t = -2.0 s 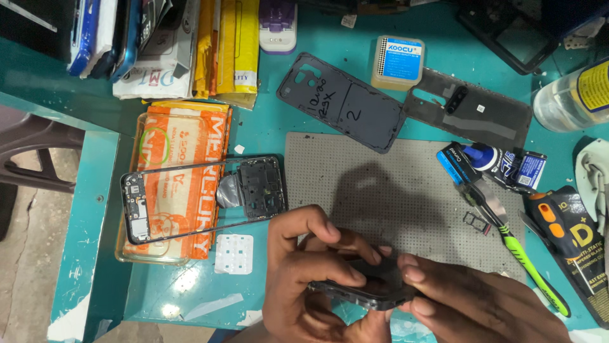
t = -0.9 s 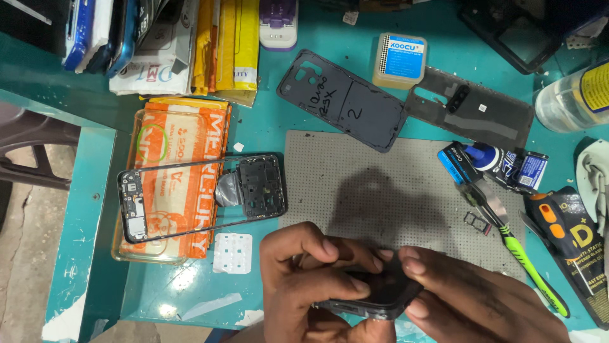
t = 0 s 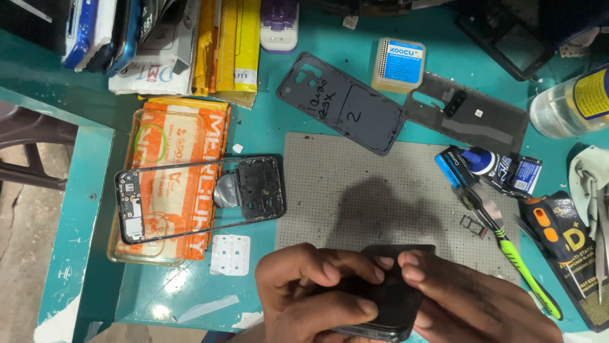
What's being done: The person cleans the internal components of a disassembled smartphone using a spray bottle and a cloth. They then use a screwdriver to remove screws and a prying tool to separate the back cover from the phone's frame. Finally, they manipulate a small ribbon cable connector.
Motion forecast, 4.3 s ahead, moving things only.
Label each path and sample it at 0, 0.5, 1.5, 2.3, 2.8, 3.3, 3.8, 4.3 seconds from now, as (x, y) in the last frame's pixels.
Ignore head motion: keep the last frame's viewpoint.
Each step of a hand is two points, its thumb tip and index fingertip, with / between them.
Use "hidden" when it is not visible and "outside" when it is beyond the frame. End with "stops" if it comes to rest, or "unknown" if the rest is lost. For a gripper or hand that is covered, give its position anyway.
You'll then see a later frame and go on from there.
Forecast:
opened smartphone with exposed battery: (390, 297) (393, 297) (394, 289) stops
left hand: (381, 332)/(359, 298) (398, 336)/(361, 300) (385, 303)/(364, 301) (392, 313)/(363, 297) (389, 290)/(355, 283) (385, 290)/(359, 279) (385, 295)/(370, 281) (392, 290)/(368, 281)
right hand: (429, 320)/(415, 298) (427, 317)/(418, 290) (421, 306)/(422, 262) (415, 309)/(418, 292) (410, 288)/(423, 277) (397, 288)/(414, 281) (411, 275)/(425, 274) (407, 269)/(422, 274)

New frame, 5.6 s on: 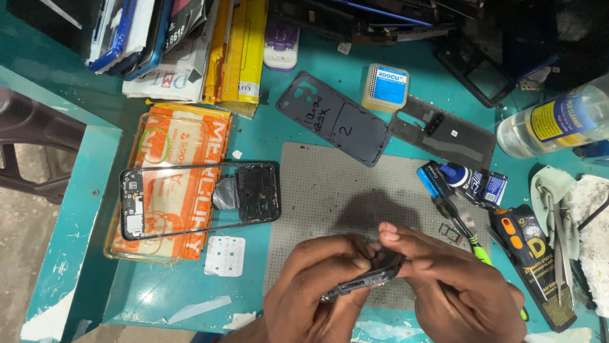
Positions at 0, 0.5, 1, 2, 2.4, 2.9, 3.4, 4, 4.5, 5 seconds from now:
opened smartphone with exposed battery: (375, 271) (352, 255) (363, 260) (369, 258) (366, 266) (369, 268) (363, 251) stops
left hand: (377, 273)/(356, 261) (369, 264)/(338, 242) (330, 249)/(326, 221) (333, 321)/(347, 291) (343, 325)/(352, 301) (343, 277)/(343, 265) (358, 268)/(361, 260) (359, 273)/(361, 263) (365, 277)/(366, 259) (355, 282)/(359, 260)
right hand: (401, 263)/(414, 257) (384, 249)/(404, 234) (378, 237)/(378, 221) (372, 232)/(371, 219) (364, 244)/(363, 227) (366, 245)/(365, 230) (377, 285)/(373, 267) (372, 278)/(365, 269) (380, 274)/(371, 273) (371, 282)/(369, 281)

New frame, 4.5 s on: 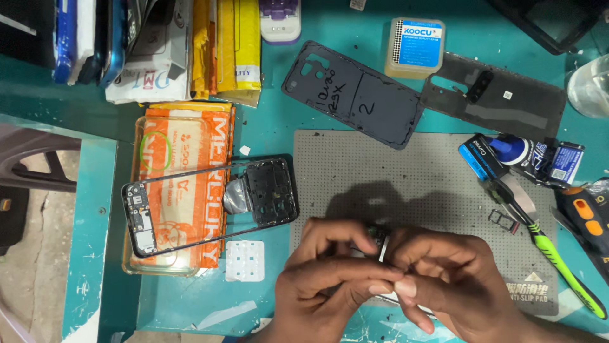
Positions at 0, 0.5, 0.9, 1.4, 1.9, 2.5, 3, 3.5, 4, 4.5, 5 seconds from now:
left hand: (387, 291)/(387, 270) (374, 300)/(376, 281) (353, 283)/(350, 265) (343, 255)/(342, 238) (353, 225)/(356, 214) (377, 248)/(386, 230) (373, 265)/(363, 249) (374, 273)/(365, 259) (369, 268)/(360, 264) (367, 267)/(358, 260) (357, 250)/(352, 240)
right hand: (406, 282)/(396, 280) (396, 291)/(394, 288) (393, 294)/(398, 241) (388, 310)/(399, 216) (391, 283)/(394, 184) (403, 252)/(394, 236) (398, 263)/(395, 250) (382, 272)/(385, 262) (382, 275)/(384, 264) (380, 275)/(381, 263) (394, 233)/(390, 213)

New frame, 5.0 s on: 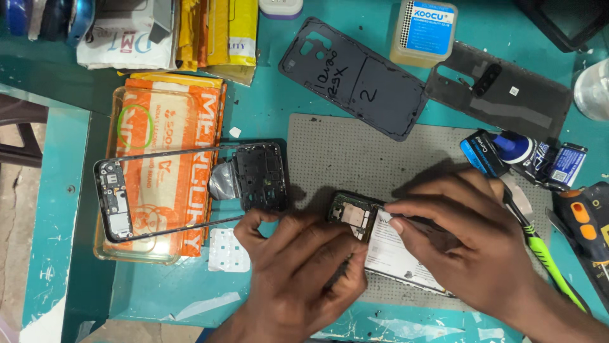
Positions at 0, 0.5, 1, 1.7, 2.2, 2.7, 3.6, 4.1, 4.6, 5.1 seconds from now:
left hand: (358, 248)/(356, 237) (352, 227)/(351, 207) (361, 222)/(362, 205) (368, 218)/(366, 201) (367, 225)/(367, 200) (370, 219)/(367, 200) (363, 221)/(363, 198) (362, 222)/(364, 205) (359, 218)/(359, 208) (360, 220)/(359, 212)
right hand: (398, 230)/(396, 209) (389, 233)/(387, 202) (389, 235)/(385, 201) (390, 236)/(383, 203) (389, 235)/(384, 201) (389, 236)/(384, 202) (390, 236)/(386, 208) (394, 222)/(395, 205) (397, 212)/(403, 204) (402, 214)/(405, 201)

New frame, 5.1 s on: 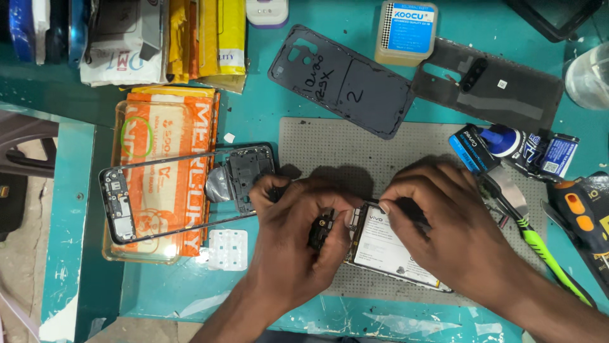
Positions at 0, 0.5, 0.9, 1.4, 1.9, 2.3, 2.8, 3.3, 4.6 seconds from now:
left hand: (344, 219)/(342, 211) (348, 222)/(343, 215) (341, 219)/(337, 208) (347, 223)/(342, 213) (348, 225)/(347, 216) (349, 228)/(345, 221) (352, 227)/(349, 216) (360, 224)/(362, 211) (357, 222)/(357, 214)
right hand: (389, 213)/(392, 200) (389, 221)/(385, 187) (383, 218)/(384, 186) (376, 220)/(376, 199) (378, 218)/(378, 202) (380, 221)/(377, 204) (387, 222)/(382, 208) (386, 225)/(384, 211) (381, 221)/(384, 205)

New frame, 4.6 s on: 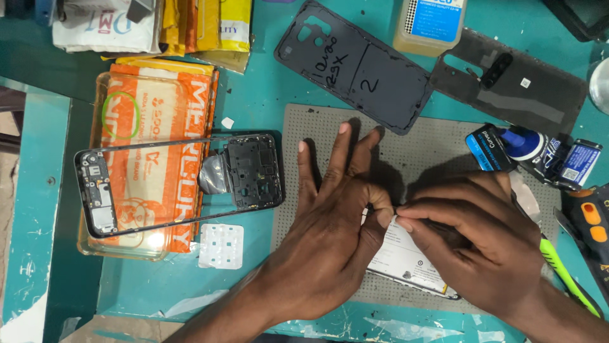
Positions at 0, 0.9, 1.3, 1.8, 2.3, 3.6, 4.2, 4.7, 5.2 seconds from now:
left hand: (379, 225)/(380, 216) (383, 222)/(379, 216) (382, 223)/(378, 217) (381, 222)/(378, 216) (394, 230)/(384, 221) (387, 222)/(384, 216) (390, 230)/(385, 220) (389, 224)/(385, 211) (385, 218)/(386, 208)

